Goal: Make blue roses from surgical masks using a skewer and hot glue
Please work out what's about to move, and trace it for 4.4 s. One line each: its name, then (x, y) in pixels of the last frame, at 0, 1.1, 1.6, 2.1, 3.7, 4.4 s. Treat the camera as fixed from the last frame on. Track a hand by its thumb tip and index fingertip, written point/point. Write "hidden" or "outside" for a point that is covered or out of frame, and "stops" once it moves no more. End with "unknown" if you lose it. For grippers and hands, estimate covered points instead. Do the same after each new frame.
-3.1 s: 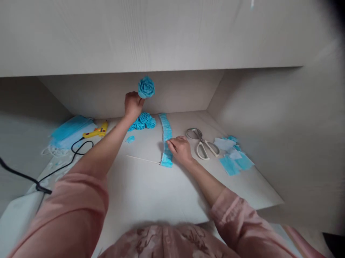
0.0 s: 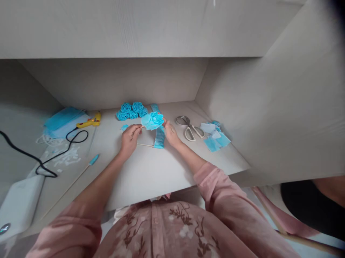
blue mask rose on a wooden skewer: (153, 121) (133, 97) (136, 98) (136, 109) (135, 111) (144, 108)
left hand: (139, 129)/(142, 132) (130, 104)/(131, 109) (144, 109)/(146, 114) (145, 126)/(148, 126) (147, 118)/(116, 87) (149, 117)/(150, 122)
right hand: (167, 121)/(154, 116) (181, 95)/(178, 95) (150, 127)/(143, 126) (145, 133)/(144, 134) (144, 135)/(142, 136) (157, 123)/(154, 111)

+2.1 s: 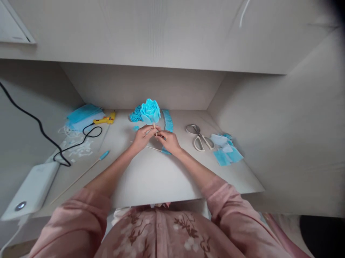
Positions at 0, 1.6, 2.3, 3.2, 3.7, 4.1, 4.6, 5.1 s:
blue mask rose on a wooden skewer: (150, 113) (150, 115) (159, 113) (164, 115) (164, 115) (160, 117) (162, 121) (156, 113)
left hand: (156, 130)/(159, 131) (161, 123)/(138, 91) (162, 122)/(162, 127) (162, 125)/(161, 129) (161, 125)/(161, 129) (159, 124)/(158, 126) (157, 124)/(155, 128) (156, 121)/(155, 124)
right hand: (155, 136)/(153, 137) (155, 138)/(151, 139) (169, 129)/(167, 117) (156, 126)/(168, 93) (157, 124)/(170, 91) (157, 126)/(165, 91) (167, 113)/(162, 102) (173, 107)/(168, 98)

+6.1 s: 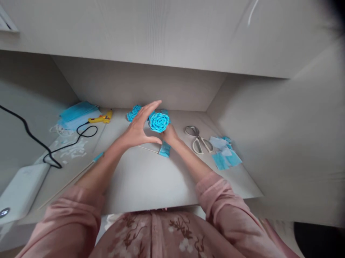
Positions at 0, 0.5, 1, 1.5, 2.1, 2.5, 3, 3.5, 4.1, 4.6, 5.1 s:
blue mask rose on a wooden skewer: (158, 122) (153, 123) (156, 118) (157, 121) (157, 115) (154, 114) (162, 114) (158, 117) (159, 117) (160, 120) (157, 119)
left hand: (162, 146)/(161, 103) (162, 132)/(157, 104) (161, 137)/(146, 94) (159, 128)/(158, 114) (158, 123)/(156, 126) (156, 121)/(155, 124) (161, 124)/(160, 123) (159, 123)/(156, 126) stops
right hand: (156, 128)/(152, 127) (154, 131)/(150, 132) (154, 127)/(151, 129) (154, 128)/(152, 129) (152, 128)/(152, 130) (164, 123)/(163, 97) (156, 124)/(163, 93) (154, 132)/(160, 93) (154, 132)/(161, 93) (152, 132)/(156, 97) (168, 120)/(163, 93)

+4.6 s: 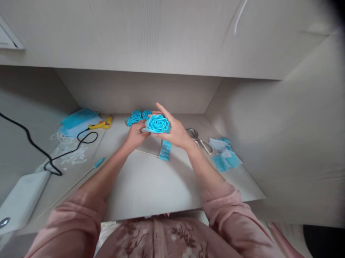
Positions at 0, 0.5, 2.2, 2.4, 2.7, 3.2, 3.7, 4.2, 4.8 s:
blue mask rose on a wooden skewer: (157, 125) (155, 123) (154, 123) (156, 127) (147, 114) (152, 116) (148, 123) (149, 128) (151, 127)
right hand: (149, 137)/(152, 102) (163, 125)/(158, 99) (147, 143)/(151, 100) (145, 139)/(150, 101) (151, 130)/(155, 102) (149, 130)/(147, 131) (149, 133)/(145, 136) (148, 136)/(147, 141) (153, 132)/(152, 137)

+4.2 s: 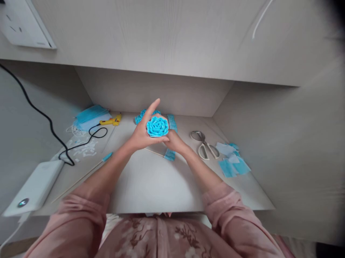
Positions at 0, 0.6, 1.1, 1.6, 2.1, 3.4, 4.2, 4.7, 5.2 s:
blue mask rose on a wooden skewer: (157, 128) (161, 126) (158, 124) (159, 122) (159, 123) (162, 124) (161, 122) (163, 124) (167, 129)
right hand: (156, 135)/(155, 140) (161, 131)/(160, 137) (163, 127)/(160, 132) (162, 127)/(160, 132) (158, 129)/(162, 137) (155, 138)/(165, 102) (174, 117)/(171, 105) (174, 121)/(168, 109) (174, 122)/(168, 111)

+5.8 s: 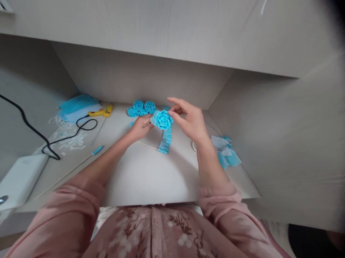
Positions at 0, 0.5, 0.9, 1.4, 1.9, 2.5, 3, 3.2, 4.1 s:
blue mask rose on a wooden skewer: (162, 120) (161, 112) (156, 109) (156, 109) (159, 112) (153, 105) (155, 108) (157, 110) (160, 115)
left hand: (160, 123)/(157, 128) (155, 120)/(155, 125) (155, 116)/(152, 121) (153, 117)/(151, 120) (152, 119)/(153, 123) (154, 115)/(152, 120) (154, 117)/(150, 122) (154, 118)/(151, 122) (156, 121)/(154, 126)
right hand: (169, 112)/(163, 100) (177, 102)/(176, 95) (174, 104)/(175, 112) (171, 106)/(171, 117) (171, 111)/(170, 115) (176, 105)/(172, 113) (172, 107)/(170, 116) (171, 109)/(169, 114) (172, 114)/(168, 115)

